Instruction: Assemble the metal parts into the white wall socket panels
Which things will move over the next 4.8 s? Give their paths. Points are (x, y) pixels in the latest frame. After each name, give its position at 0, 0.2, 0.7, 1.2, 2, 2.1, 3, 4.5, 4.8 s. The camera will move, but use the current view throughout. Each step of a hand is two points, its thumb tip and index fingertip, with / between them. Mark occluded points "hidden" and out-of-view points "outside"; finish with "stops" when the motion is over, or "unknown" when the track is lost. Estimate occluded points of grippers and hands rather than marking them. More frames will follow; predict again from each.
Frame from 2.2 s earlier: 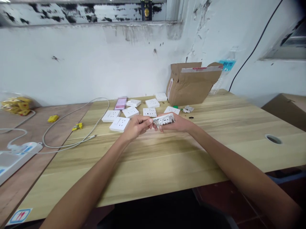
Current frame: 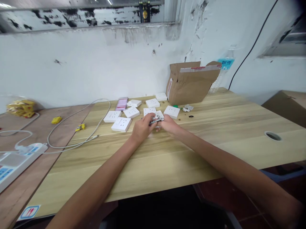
white wall socket panel with open back: (158, 117) (159, 116) (160, 115) (160, 116) (163, 112) (167, 107) (157, 119) stops
small white socket back cover: (160, 117) (160, 116) (161, 116) (161, 117) (164, 122) (164, 122) hidden (168, 114) (168, 114)
left hand: (155, 121)/(154, 117) (154, 120)/(155, 116) (155, 118)/(157, 112) (155, 118)/(157, 115) (155, 121)/(158, 118) (154, 121)/(158, 119) (147, 122)/(147, 121) (151, 121)/(152, 118) (150, 124)/(151, 123)
right hand: (154, 126)/(151, 121) (154, 125)/(151, 120) (156, 123)/(154, 120) (156, 124)/(153, 120) (156, 117)/(157, 113) (157, 114)/(158, 109) (161, 121)/(154, 119) (161, 117)/(161, 110) (161, 119)/(160, 111)

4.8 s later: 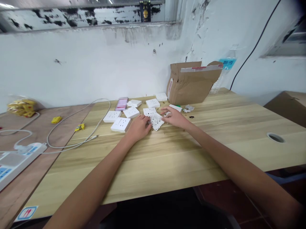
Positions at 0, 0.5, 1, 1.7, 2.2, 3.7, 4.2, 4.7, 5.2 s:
white wall socket panel with open back: (157, 122) (163, 116) (157, 128) (155, 129) (154, 130) (152, 132) (152, 132) (152, 132) (149, 132)
left hand: (150, 124)/(150, 123) (145, 121)/(145, 120) (141, 121)/(140, 125) (138, 113)/(138, 114) (142, 112)/(139, 110) (143, 116)/(144, 113) (147, 124)/(151, 123) (143, 123)/(146, 124) (139, 121)/(143, 120)
right hand: (161, 119)/(160, 111) (167, 109)/(167, 103) (156, 120)/(156, 115) (151, 135)/(147, 126) (156, 136)/(146, 125) (154, 134)/(150, 128) (154, 133)/(153, 129) (155, 133)/(153, 130) (154, 133)/(150, 131)

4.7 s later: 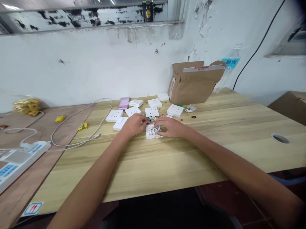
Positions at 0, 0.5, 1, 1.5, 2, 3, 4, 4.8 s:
left hand: (145, 122)/(148, 124) (141, 120)/(145, 120) (142, 121)/(145, 123) (141, 120)/(146, 120) (147, 122)/(149, 124) (142, 113)/(141, 113) (149, 118)/(152, 118) (147, 120)/(149, 120)
right hand: (156, 133)/(155, 130) (156, 133)/(152, 131) (155, 133)/(152, 131) (155, 133)/(152, 131) (155, 134)/(152, 131) (155, 133)/(152, 131) (156, 133)/(153, 129) (159, 122)/(157, 121)

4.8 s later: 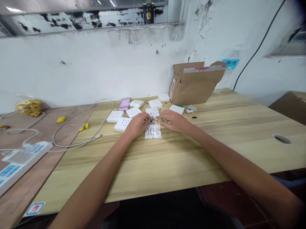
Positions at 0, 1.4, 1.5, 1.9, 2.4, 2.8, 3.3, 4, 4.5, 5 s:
left hand: (148, 121)/(150, 120) (149, 121)/(151, 122) (150, 122)/(152, 122) (150, 122)/(152, 123) (154, 124)/(156, 124) (171, 141)/(176, 138) (166, 137)/(172, 136) (167, 132)/(170, 134) (152, 123)/(155, 122) (147, 127)/(151, 126)
right hand: (160, 123)/(157, 121) (167, 119)/(162, 117) (165, 120)/(161, 116) (167, 120)/(161, 117) (167, 120)/(161, 117) (166, 120)/(161, 117) (166, 120)/(160, 117) (166, 119)/(161, 116) (166, 118)/(161, 115) (155, 135)/(152, 128)

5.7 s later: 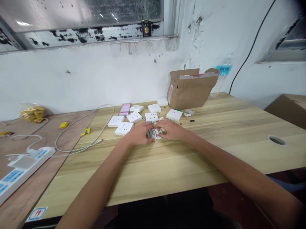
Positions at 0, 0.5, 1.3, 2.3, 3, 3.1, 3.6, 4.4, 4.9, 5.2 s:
left hand: (154, 139)/(156, 131) (153, 136)/(155, 130) (154, 138)/(155, 131) (152, 137)/(156, 131) (152, 134)/(155, 128) (151, 130)/(154, 125) (150, 124)/(150, 125) (144, 125)/(147, 127) stops
right hand: (159, 134)/(155, 131) (159, 135)/(158, 130) (158, 137)/(157, 131) (158, 137)/(157, 131) (158, 136)/(158, 130) (159, 136)/(158, 129) (159, 135)/(155, 122) (157, 133)/(157, 129) (157, 131)/(157, 131) (165, 123)/(161, 125)

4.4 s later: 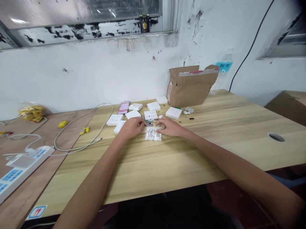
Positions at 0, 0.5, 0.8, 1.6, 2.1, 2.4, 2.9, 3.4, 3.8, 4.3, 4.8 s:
small brass contact piece: hidden hidden (160, 121) (154, 121) (154, 121) (154, 122) (153, 122) (153, 121) (153, 123) hidden hidden
left hand: (143, 124)/(145, 125) (143, 126)/(148, 126) (143, 125)/(147, 125) (154, 121)/(152, 120) (155, 121)/(153, 119) (155, 122)/(154, 122) (153, 117)/(149, 127) (151, 118)/(153, 122) (153, 121)/(150, 127) (144, 126)/(142, 129) (146, 124)/(147, 124)
right hand: (156, 131)/(156, 127) (156, 129)/(156, 129) (164, 121)/(160, 123) (156, 123)/(155, 122) (154, 122)/(154, 123) (156, 123)/(156, 123) (155, 124)/(155, 125) (156, 123)/(156, 124) (156, 125)/(155, 125) stops

